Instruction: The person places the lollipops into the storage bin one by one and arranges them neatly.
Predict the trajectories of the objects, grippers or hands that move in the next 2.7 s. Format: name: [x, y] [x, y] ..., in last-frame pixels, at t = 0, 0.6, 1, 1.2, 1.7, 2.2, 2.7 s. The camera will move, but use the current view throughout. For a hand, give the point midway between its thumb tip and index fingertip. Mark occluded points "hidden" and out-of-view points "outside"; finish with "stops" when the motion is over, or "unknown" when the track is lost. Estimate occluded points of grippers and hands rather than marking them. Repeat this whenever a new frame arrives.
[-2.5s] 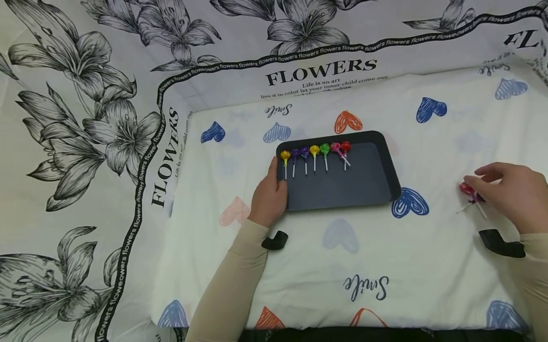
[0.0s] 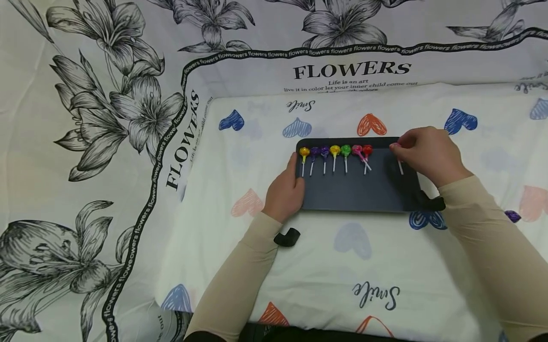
pink lollipop: [397, 155] [382, 156] stops
right hand: [391, 147] [377, 149] [375, 149] [374, 150] [375, 150] [392, 147] [403, 151]

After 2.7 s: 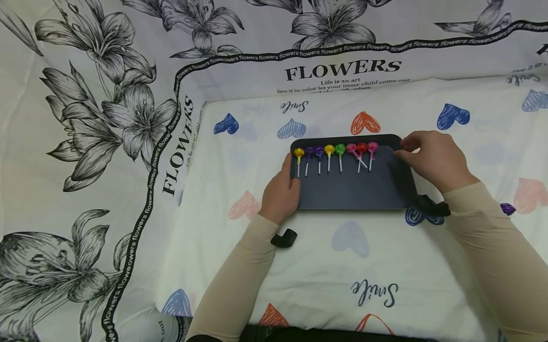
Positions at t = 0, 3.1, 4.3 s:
purple lollipop: [506, 209] [506, 205] [452, 158]
right hand: [396, 148] [508, 207] [449, 158]

